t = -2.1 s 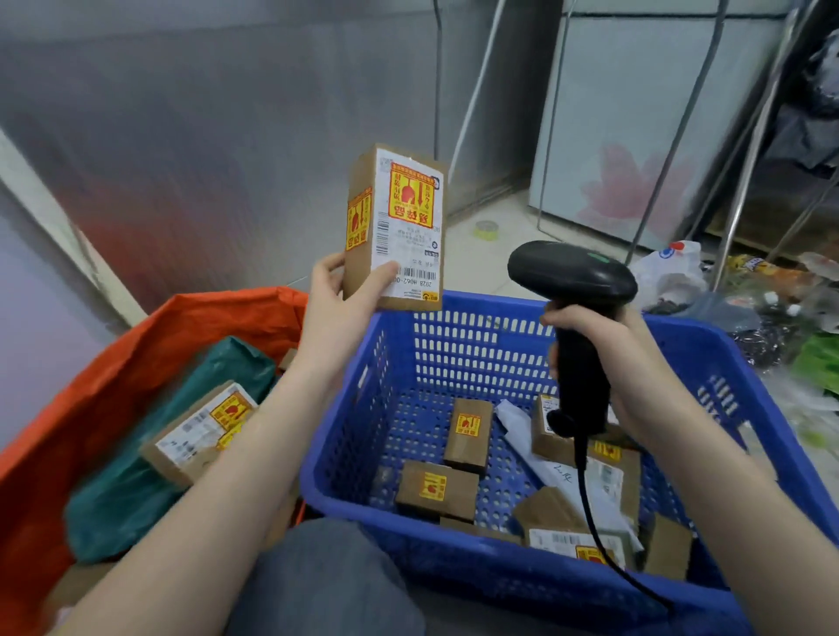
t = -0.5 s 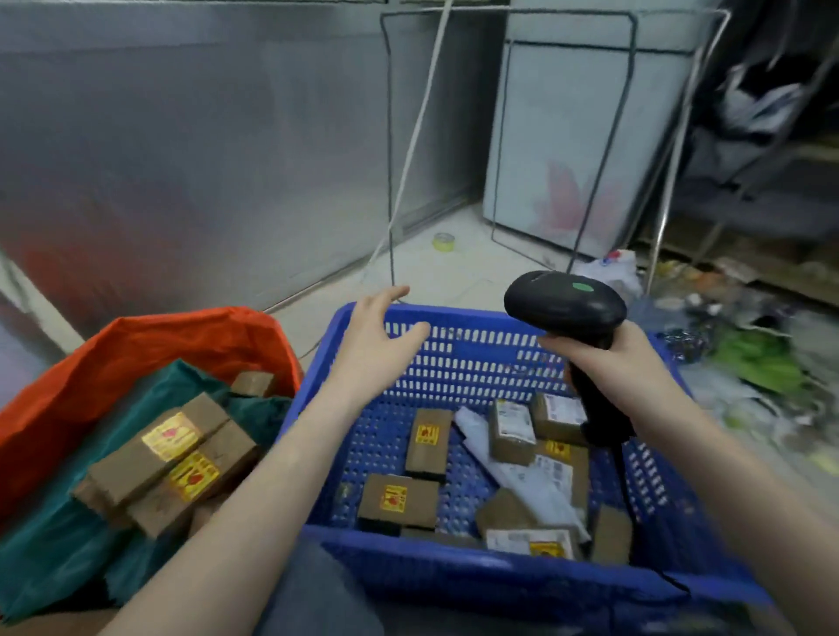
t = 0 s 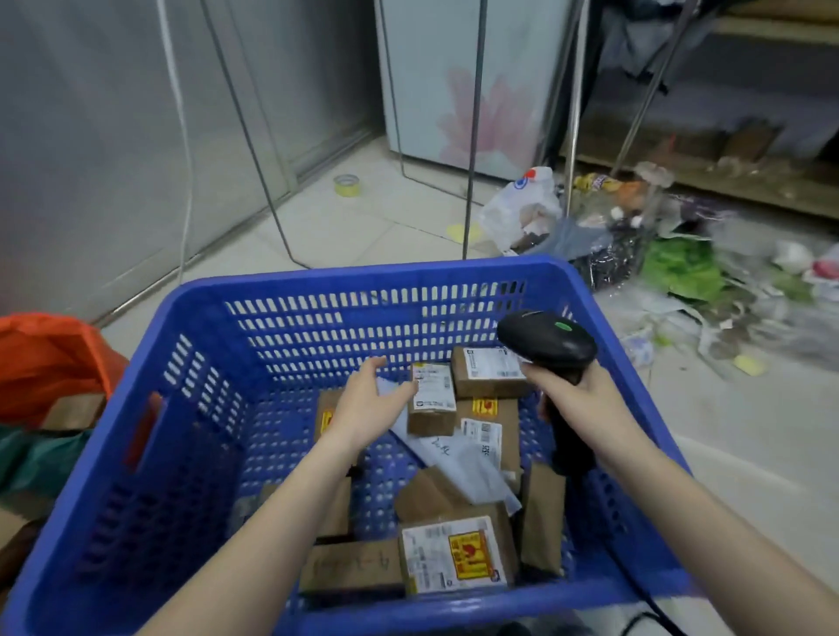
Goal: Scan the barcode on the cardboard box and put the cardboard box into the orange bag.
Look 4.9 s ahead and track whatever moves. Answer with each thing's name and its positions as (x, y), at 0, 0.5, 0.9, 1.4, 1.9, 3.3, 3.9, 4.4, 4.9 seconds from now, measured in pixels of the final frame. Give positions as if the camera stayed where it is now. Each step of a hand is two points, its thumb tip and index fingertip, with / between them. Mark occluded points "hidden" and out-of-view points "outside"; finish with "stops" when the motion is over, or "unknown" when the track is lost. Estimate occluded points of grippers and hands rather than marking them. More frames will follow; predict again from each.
black barcode scanner: (553, 363) (497, 387) (510, 362) (576, 231) hidden hidden hidden hidden hidden
cardboard box with white shipping label: (431, 397) (433, 396) (434, 388) (403, 226) (108, 50) outside outside outside outside
left hand: (415, 376)/(383, 354) (427, 393)/(396, 398) (433, 394)/(422, 402) (399, 323)/(372, 282) unknown
right hand: (521, 363)/(535, 379) (477, 390)/(483, 392) (485, 360)/(488, 366) (504, 224)/(524, 201) unknown

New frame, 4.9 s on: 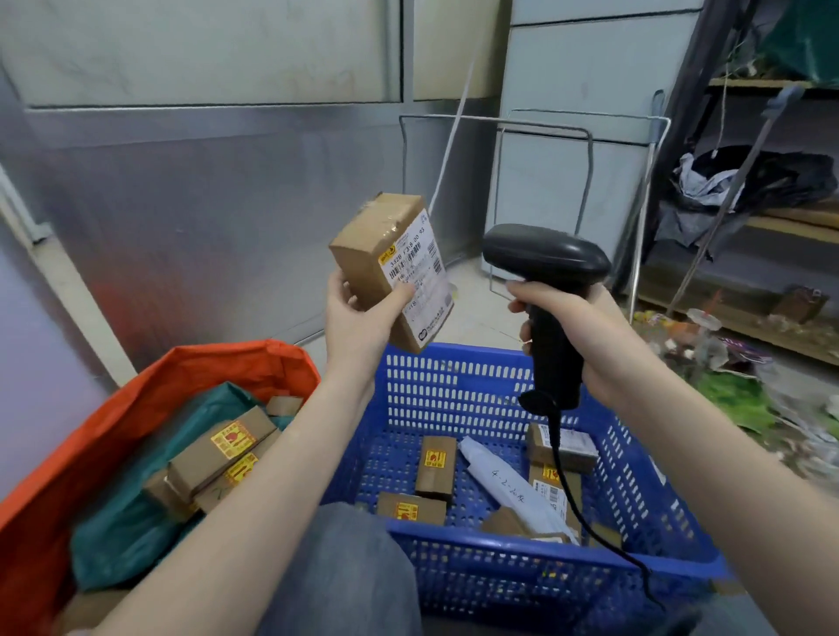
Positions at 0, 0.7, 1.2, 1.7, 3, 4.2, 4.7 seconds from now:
black barcode scanner: (549, 282) (189, 394) (170, 434) (400, 328) (584, 435) (632, 320) (698, 273)
cardboard box with white shipping label: (393, 270) (114, 449) outside stops
cardboard box with white shipping label: (561, 446) (561, 446) (561, 446) (561, 446) (561, 446) (544, 315) (582, 293)
left hand: (407, 289)/(368, 262) (102, 431)/(61, 431) (92, 460)/(65, 463) (302, 340)/(280, 327) (535, 426)/(515, 425) (529, 342)/(503, 329) (534, 285)/(532, 304)
right hand: (503, 285)/(509, 286) (152, 407)/(161, 393) (145, 457)/(147, 446) (376, 344)/(381, 348) (568, 434)/(567, 440) (602, 313)/(608, 311) (633, 285)/(655, 261)

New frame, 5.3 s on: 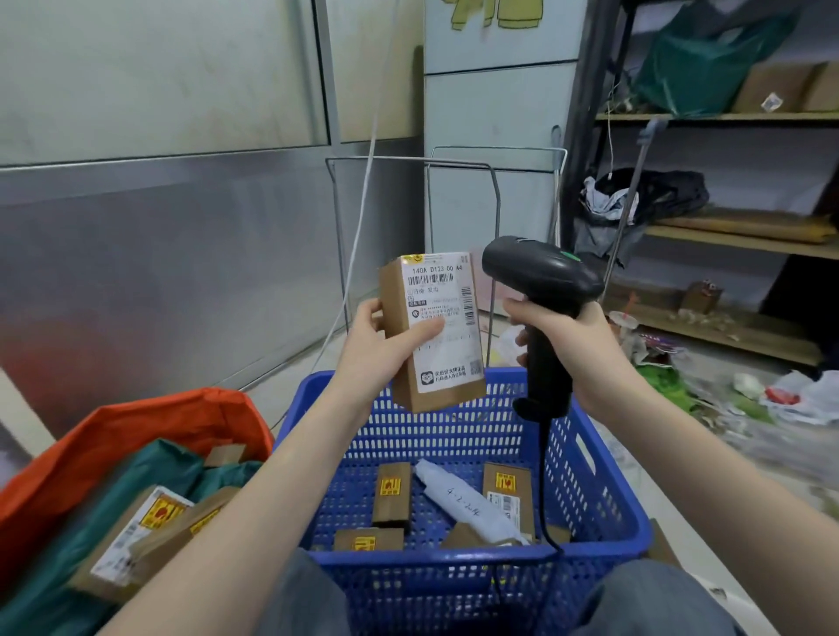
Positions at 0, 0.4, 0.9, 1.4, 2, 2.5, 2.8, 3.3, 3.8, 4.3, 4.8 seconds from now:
black barcode scanner: (544, 295) (522, 307) (537, 312) (542, 317) (460, 308) (212, 381) (120, 464) (117, 481) (373, 353) (543, 397) (538, 440)
cardboard box with white shipping label: (434, 330) (422, 326) (424, 324) (414, 330) (326, 340) (55, 443) outside outside hidden hidden hidden
left hand: (437, 319)/(398, 293) (436, 315)/(386, 284) (440, 314)/(388, 286) (430, 320)/(378, 294) (345, 330)/(299, 304) (105, 424)/(34, 417) (31, 543)/outside (32, 514)/outside (278, 386)/(268, 362) (457, 401)/(446, 381) (495, 497)/(484, 481)
right hand: (502, 304)/(509, 296) (482, 317)/(487, 322) (497, 329)/(500, 333) (506, 336)/(511, 342) (421, 310)/(424, 310) (165, 394)/(187, 378) (84, 487)/(92, 477) (79, 510)/(86, 492) (345, 374)/(349, 360) (519, 409)/(522, 408) (519, 448)/(519, 449)

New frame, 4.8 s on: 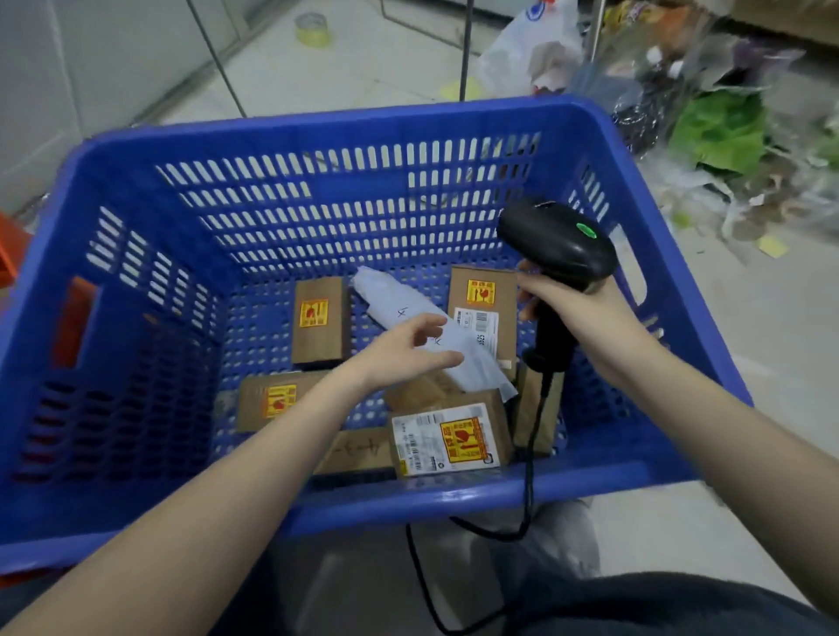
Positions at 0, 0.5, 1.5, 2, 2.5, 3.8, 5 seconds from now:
black barcode scanner: (557, 260) (530, 279) outside outside (485, 11) (430, 83) (445, 71)
fragile-sticker cardboard box marked 2-2: (450, 438) (450, 429) (83, 38) hidden outside outside outside
left hand: (463, 351)/(448, 316) (473, 427)/(479, 377) (129, 105)/(132, 96) (155, 99)/(172, 76) (75, 50)/(68, 29) (98, 57)/(54, 32) (80, 83)/outside
right hand: (515, 277)/(516, 279) (496, 297)/(492, 293) outside (402, 3)/outside (359, 56)/(394, 109) (340, 160)/(352, 178) (349, 155)/(366, 178)

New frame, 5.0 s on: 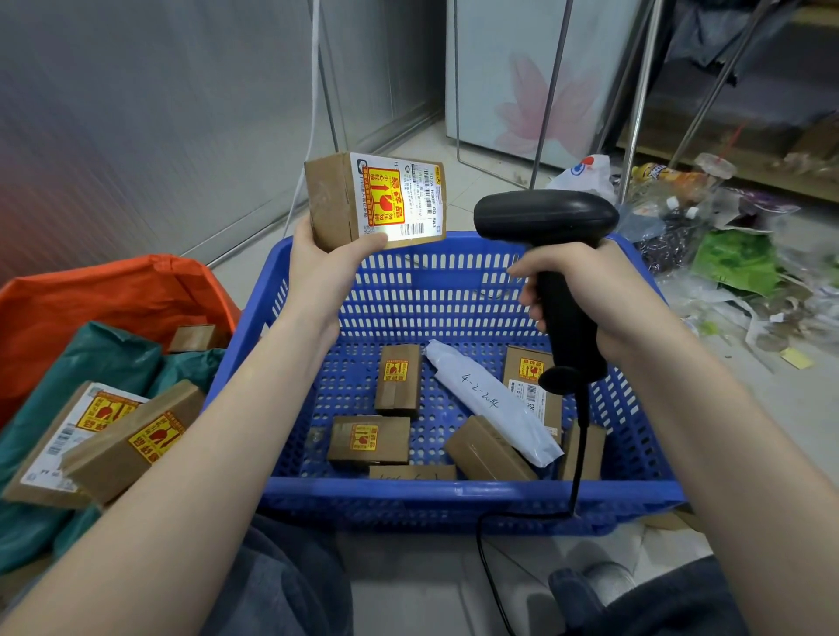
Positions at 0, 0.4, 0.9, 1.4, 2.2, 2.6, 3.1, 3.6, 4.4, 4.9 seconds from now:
black barcode scanner: (552, 245) (548, 247) (565, 222) (630, 186) (528, 246) (533, 245) (533, 242) (480, 202) outside outside
fragile-sticker cardboard box marked 2-2: (376, 202) (372, 202) (415, 176) (498, 217) (418, 249) (399, 249) (395, 248) (312, 209) outside (54, 517)
left hand: (381, 231)/(334, 209) (376, 229)/(329, 211) (410, 235)/(388, 217) (449, 213)/(451, 236) (427, 244)/(382, 202) (410, 245)/(360, 209) (406, 243)/(358, 211) (300, 190)/(256, 159) outside outside
right hand: (507, 270)/(515, 279) (506, 275)/(515, 283) (513, 221)/(517, 224) (551, 200)/(589, 188) (483, 272)/(496, 278) (488, 275)/(501, 282) (486, 271)/(495, 275) (425, 207)/(433, 221) outside outside

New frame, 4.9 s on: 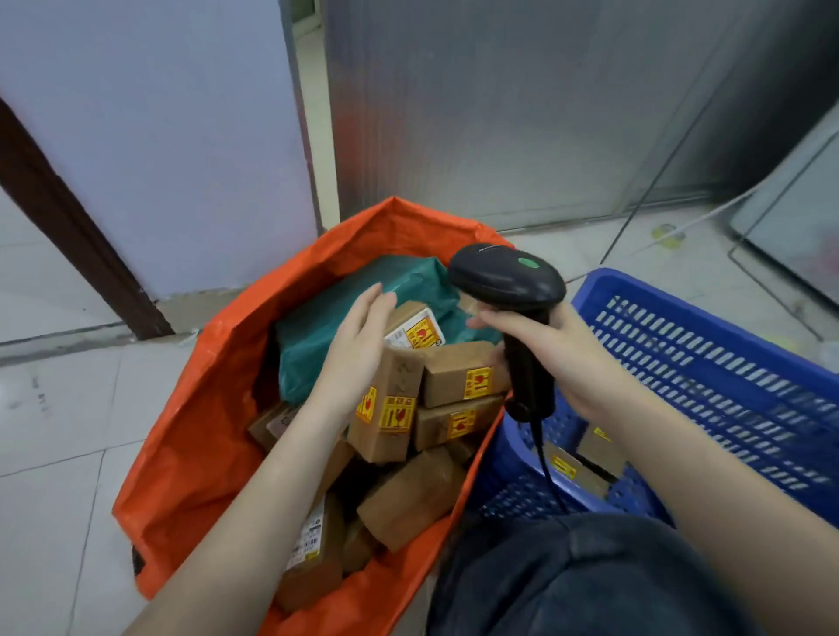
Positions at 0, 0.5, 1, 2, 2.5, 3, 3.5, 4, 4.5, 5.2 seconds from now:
black barcode scanner: (511, 299) outside outside outside outside outside outside outside outside outside
plain cardboard box with white label: (705, 580) (705, 580) (705, 580) (781, 527) outside outside outside outside outside outside
left hand: (391, 290)/(384, 273) (827, 347)/(811, 313) (779, 516)/(750, 480) (804, 515)/(748, 474) outside outside outside outside outside outside
right hand: (476, 314)/(474, 301) outside outside outside outside outside outside outside outside outside

